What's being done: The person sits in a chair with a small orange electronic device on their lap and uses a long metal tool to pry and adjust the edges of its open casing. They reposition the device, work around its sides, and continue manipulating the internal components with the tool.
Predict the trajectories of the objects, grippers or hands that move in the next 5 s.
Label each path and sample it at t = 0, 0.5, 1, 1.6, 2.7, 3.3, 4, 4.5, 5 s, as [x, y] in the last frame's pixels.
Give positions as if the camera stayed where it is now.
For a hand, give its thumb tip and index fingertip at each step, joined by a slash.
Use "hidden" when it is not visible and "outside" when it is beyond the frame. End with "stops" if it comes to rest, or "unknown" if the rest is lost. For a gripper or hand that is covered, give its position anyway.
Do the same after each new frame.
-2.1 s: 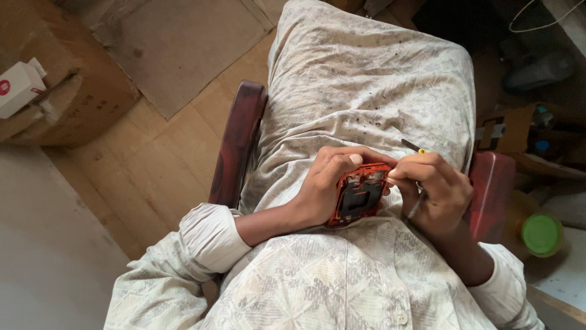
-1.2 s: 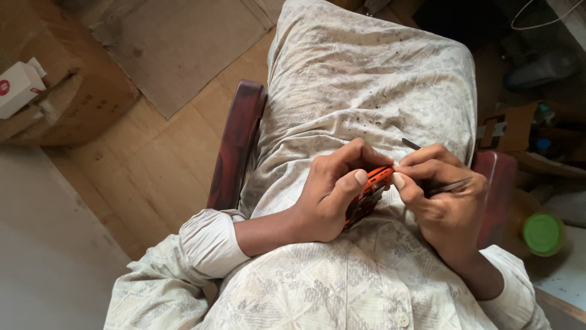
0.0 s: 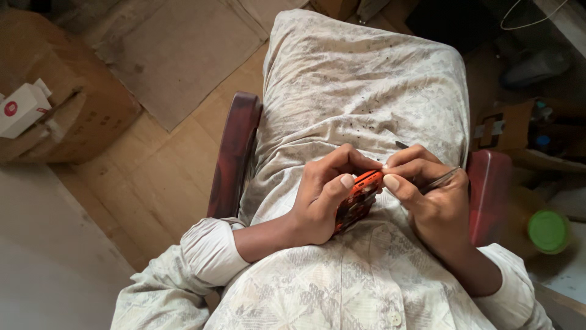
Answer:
small orange electronic device: [358, 199] [359, 200] [364, 199] [372, 194] [355, 197] stops
long metal tool: [438, 182] [439, 178] [447, 180] [445, 166] [440, 179] stops
left hand: [350, 177]/[373, 170] [352, 177]/[376, 171] [357, 180]/[380, 173] [365, 194]/[380, 180] [348, 168]/[372, 171] stops
right hand: [391, 180]/[388, 184] [391, 180]/[388, 182] [397, 185]/[396, 181] [397, 190]/[397, 184] [392, 179]/[388, 171] stops

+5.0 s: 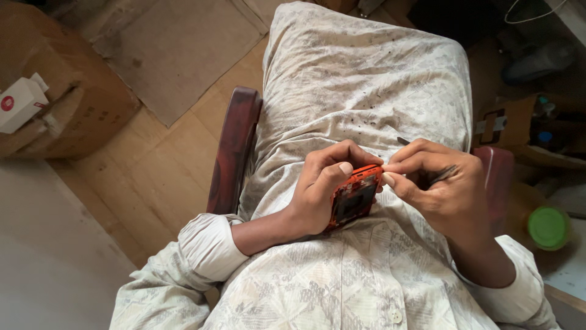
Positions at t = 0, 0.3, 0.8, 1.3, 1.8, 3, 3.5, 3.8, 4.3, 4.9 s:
small orange electronic device: [355, 195] [357, 195] [356, 195] [355, 196] [353, 196] [343, 180] [340, 174] [337, 172] [336, 182] [337, 181]
long metal tool: [440, 175] [441, 175] [442, 174] [440, 169] [439, 168] [434, 170] [427, 189] [436, 182] [426, 187] [431, 201]
left hand: [348, 167]/[375, 168] [348, 167]/[376, 168] [348, 166]/[374, 168] [349, 164]/[373, 167] [347, 164]/[373, 167] [333, 134]/[374, 149] [330, 128]/[379, 145] [327, 125]/[377, 146] [339, 135]/[383, 167] [334, 135]/[378, 160]
right hand: [389, 176]/[389, 171] [389, 176]/[389, 171] [390, 175]/[390, 168] [388, 178]/[387, 171] [389, 176]/[390, 174] [411, 156]/[404, 170] [429, 170]/[439, 141] [441, 184]/[437, 157] [413, 187]/[422, 178] [461, 207]/[427, 186]

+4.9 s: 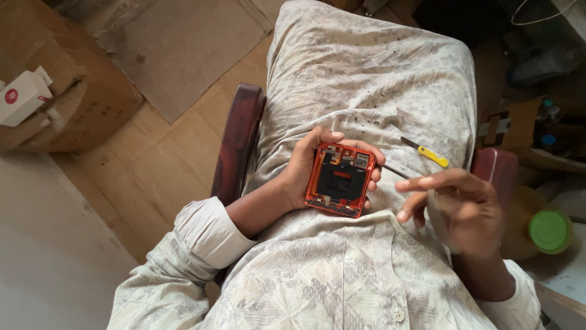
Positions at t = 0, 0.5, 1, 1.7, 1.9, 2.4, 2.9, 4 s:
right hand: [464, 208]/[430, 187] [407, 197]/[408, 176] [393, 183]/[398, 175] [393, 185]/[402, 178] [392, 184]/[401, 179] [390, 185]/[400, 182] [391, 185]/[402, 181] [386, 186]/[396, 181]

